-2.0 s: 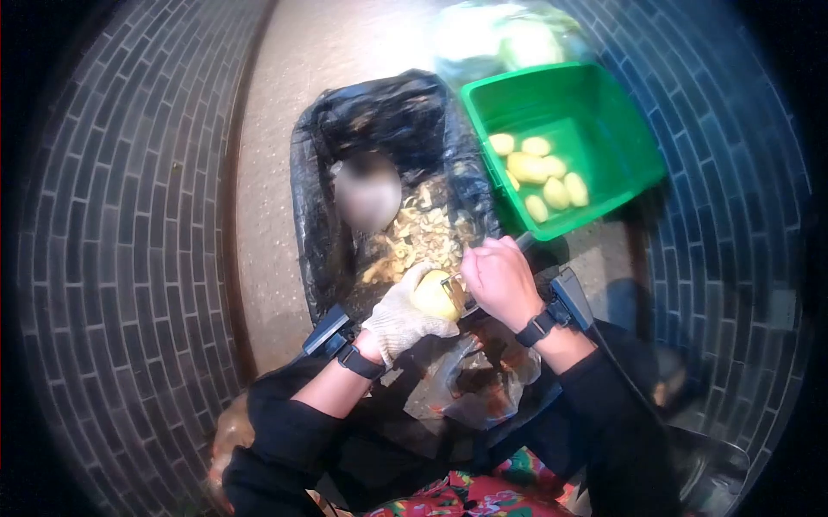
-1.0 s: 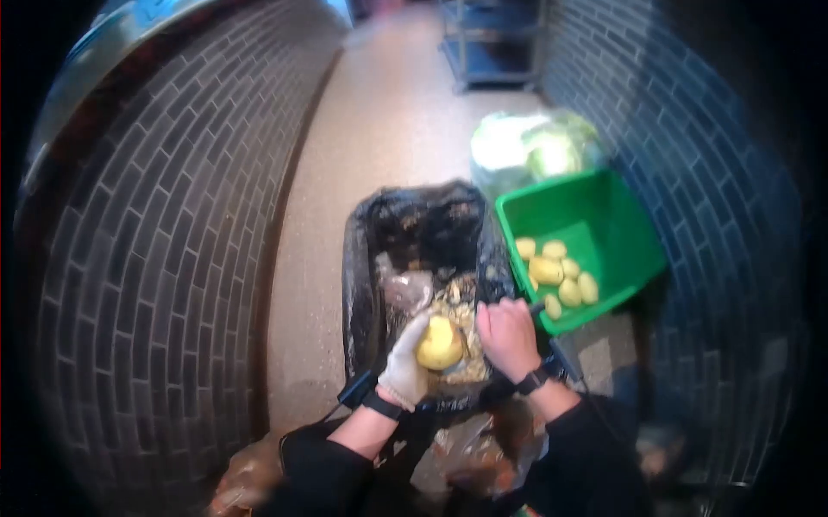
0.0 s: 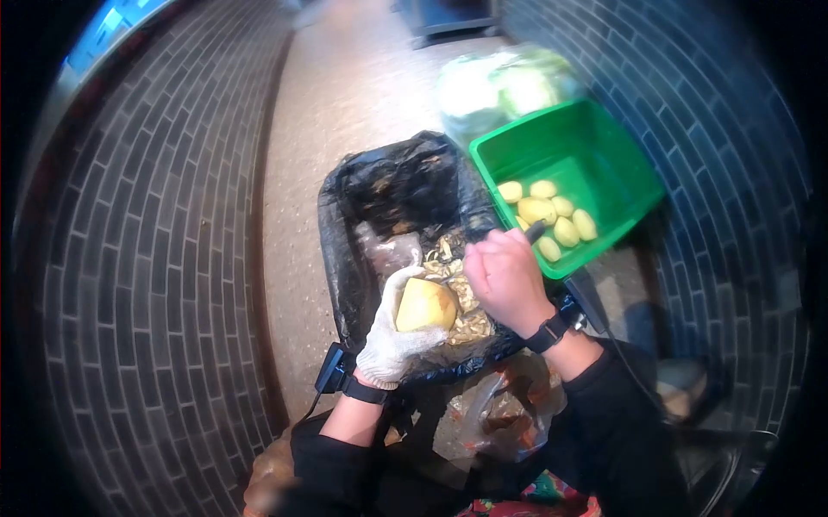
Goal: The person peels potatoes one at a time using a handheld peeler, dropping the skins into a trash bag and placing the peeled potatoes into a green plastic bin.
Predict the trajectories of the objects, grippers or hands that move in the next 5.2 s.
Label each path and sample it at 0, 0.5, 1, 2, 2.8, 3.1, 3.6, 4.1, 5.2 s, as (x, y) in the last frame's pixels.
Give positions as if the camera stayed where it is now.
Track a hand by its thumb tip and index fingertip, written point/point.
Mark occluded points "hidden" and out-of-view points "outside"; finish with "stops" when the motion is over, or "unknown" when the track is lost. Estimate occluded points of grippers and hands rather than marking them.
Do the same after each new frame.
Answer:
metal vegetable peeler: (462, 269) (473, 262) (472, 263) (460, 280) (434, 312) (464, 268) (436, 302) (459, 267) (456, 281)
large round potato: (426, 308) (438, 315) (440, 314) (415, 313) (415, 311) (413, 316) (423, 313) (402, 302) (405, 294)
left hand: (447, 333)/(424, 272) (461, 352)/(440, 282) (466, 342)/(436, 279) (387, 284)/(409, 276) (378, 277)/(407, 278) (377, 278)/(404, 280) (398, 279)/(409, 278) (376, 276)/(403, 272) (376, 274)/(392, 264)
right hand: (467, 249)/(478, 273) (482, 244)/(493, 269) (475, 248)/(488, 268) (466, 256)/(478, 278) (437, 282)/(451, 301) (468, 250)/(478, 270) (441, 279)/(454, 296) (464, 249)/(476, 270) (456, 246)/(454, 269)

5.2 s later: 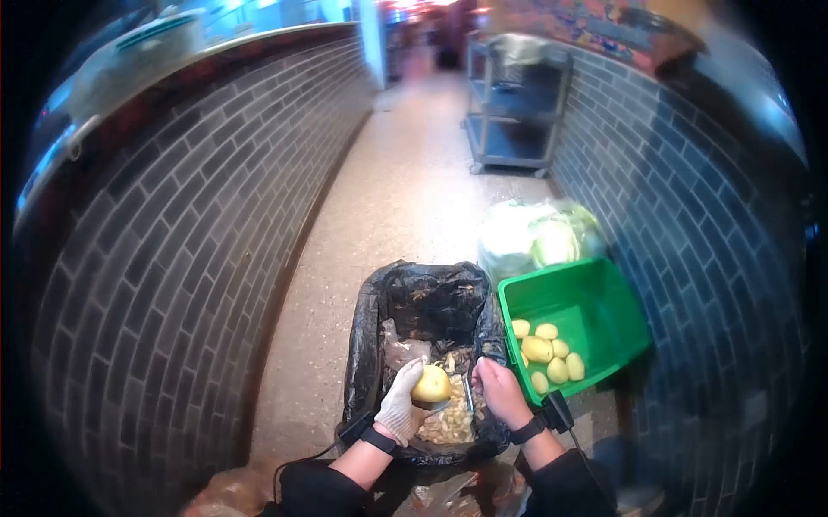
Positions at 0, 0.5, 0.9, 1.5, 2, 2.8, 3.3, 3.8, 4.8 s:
metal vegetable peeler: (472, 385) (474, 389) (471, 393) (469, 378) (455, 395) (470, 386) (459, 401) (472, 377) (648, 357)
large round potato: (431, 385) (447, 398) (448, 401) (443, 408) (434, 396) (441, 392) (445, 398) (439, 395) hidden
left hand: (416, 364)/(426, 361) (444, 389)/(453, 374) (465, 422)/(450, 379) (458, 431)/(452, 388) (450, 415)/(440, 375) (459, 418)/(447, 366) (459, 413)/(449, 374) (453, 416)/(447, 372) (559, 373)/(560, 361)
right hand: (480, 360)/(472, 377) (477, 366)/(482, 391) (475, 374)/(488, 390) (473, 371)/(482, 388) (462, 375)/(468, 392) (480, 364)/(480, 386) (467, 379)/(475, 395) (476, 371)/(483, 390) (667, 344)/(643, 349)

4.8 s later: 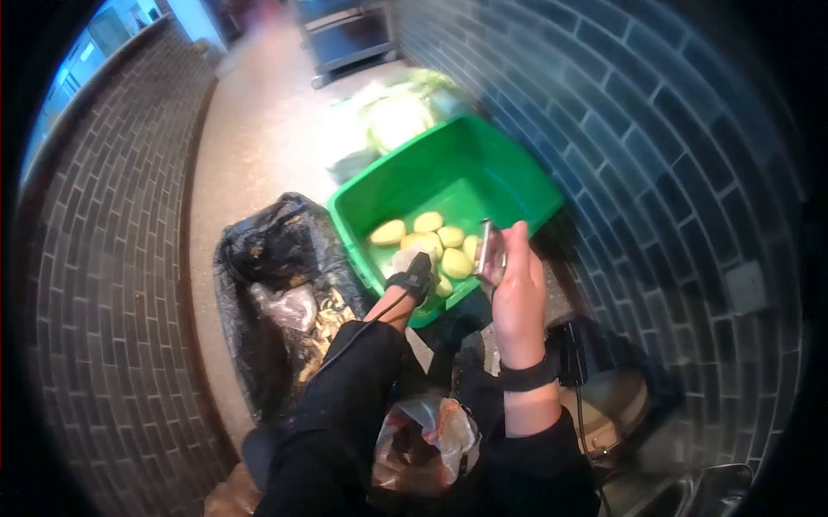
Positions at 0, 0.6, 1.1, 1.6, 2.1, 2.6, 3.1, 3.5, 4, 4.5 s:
metal vegetable peeler: (490, 253) (453, 253) (347, 421) (340, 430) (340, 413) (353, 391) (319, 398) (288, 344) (255, 335) (252, 340)
smaller oval potato: hidden hidden hidden hidden hidden hidden (341, 470) (237, 368) (248, 338) (241, 348)
left hand: (429, 278)/(428, 261) (426, 381)/(420, 374) (389, 431)/(384, 427) (387, 450)/(388, 450) (407, 428)/(406, 427) (412, 429)/(412, 427) (332, 455)/(356, 454) (213, 347)/(233, 338) (226, 320)/(243, 312) (228, 327)/(232, 320)
right hand: (524, 221)/(479, 240) (472, 228)/(448, 256) (329, 403)/(355, 406) (329, 415)/(343, 413) (335, 394)/(350, 400) (351, 360)/(360, 374) (308, 380)/(330, 380) (301, 363)/(305, 355) (265, 343)/(278, 348) (259, 355)/(272, 359)

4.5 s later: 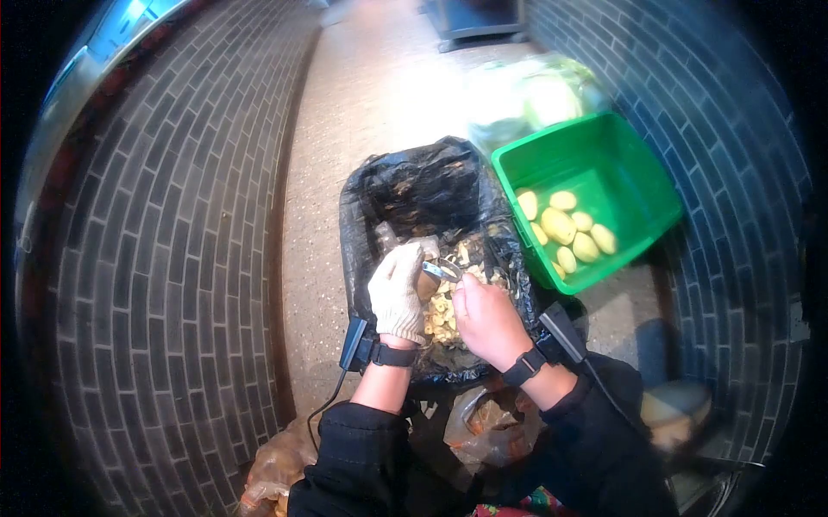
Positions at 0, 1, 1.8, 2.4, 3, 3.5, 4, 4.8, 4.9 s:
metal vegetable peeler: (444, 271) (429, 301) (427, 273) (420, 301) (443, 263) (427, 309) (434, 272) stops
smaller oval potato: (424, 279) (403, 258) (405, 275) (397, 262) (418, 276) (394, 266) (409, 266) (403, 268) (405, 272)
left hand: (416, 252)/(419, 246) (374, 232)/(392, 229) (391, 243)/(401, 244) (369, 229)/(397, 236) (408, 244)/(424, 243) (375, 241)/(396, 247) (379, 241)/(395, 242) (380, 243)/(385, 238) (390, 248)/(387, 241)
right hand: (454, 289)/(461, 296) (432, 318)/(436, 325) (439, 289)/(448, 299) (428, 315)/(435, 325) (456, 280)/(464, 290) (432, 315)/(442, 320) (443, 295)/(451, 300) stops

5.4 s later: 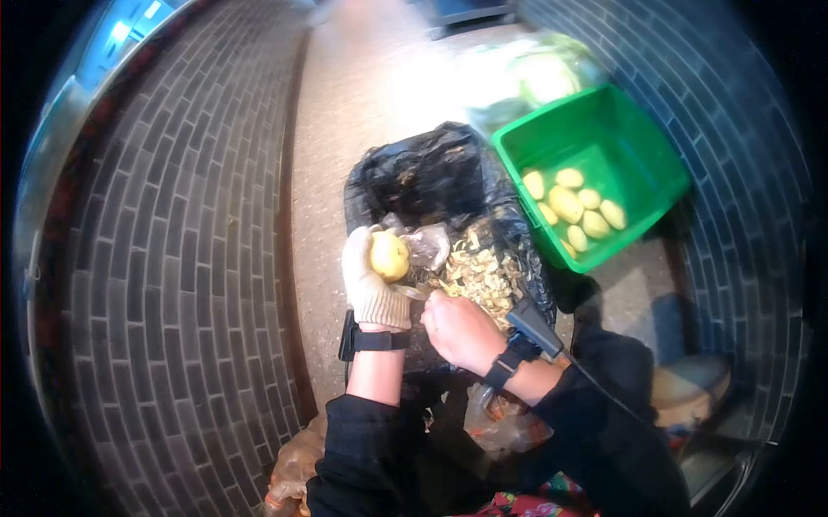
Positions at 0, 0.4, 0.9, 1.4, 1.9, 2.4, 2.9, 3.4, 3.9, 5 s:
metal vegetable peeler: (414, 292) (432, 258) (419, 288) (426, 275) (439, 263) (435, 263) (421, 293) (428, 268) (436, 269) (441, 269)
smaller oval potato: (388, 256) (409, 264) (388, 252) (391, 263) (404, 260) (415, 269) (390, 259) (404, 264) (400, 267) (407, 261)
left hand: (358, 232)/(370, 230) (393, 241)/(389, 228) (357, 228)/(377, 225) (361, 242)/(382, 236) (361, 228)/(403, 236) (396, 230)/(408, 240) (357, 235)/(384, 234) (375, 229)/(397, 232) (368, 231)/(400, 241) (383, 229)/(405, 236)
right hand: (427, 309)/(438, 314) (446, 278)/(455, 286) (434, 304)/(443, 310) (433, 296)/(442, 304) (454, 279)/(463, 288) (450, 283)/(460, 290) (437, 308)/(447, 314) (443, 288)/(453, 294) (450, 289)/(459, 296) (453, 291)/(462, 301)

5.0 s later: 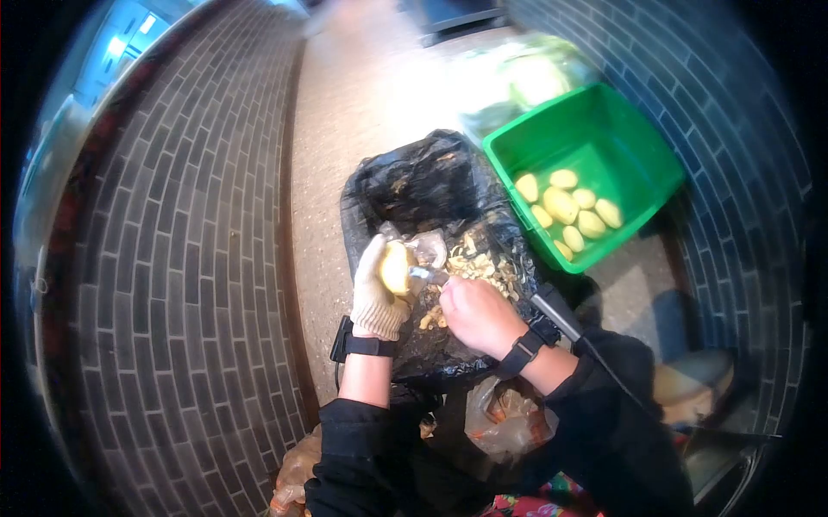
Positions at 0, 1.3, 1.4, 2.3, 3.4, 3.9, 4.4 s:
metal vegetable peeler: (430, 275) (427, 269) (429, 263) (431, 264) (414, 299) (422, 266) (420, 277)
left hand: (373, 238)/(395, 244) (368, 237)/(393, 244) (381, 238)/(401, 245) (398, 248)/(410, 243) (363, 242)/(380, 238) (362, 251)/(383, 239) (354, 244)/(377, 237)
right hand: (441, 296)/(452, 306) (439, 289)/(450, 296) (442, 282)/(453, 290) (443, 284)/(454, 291) (428, 315)/(441, 318) (431, 286)/(445, 292) (435, 294)/(446, 301)

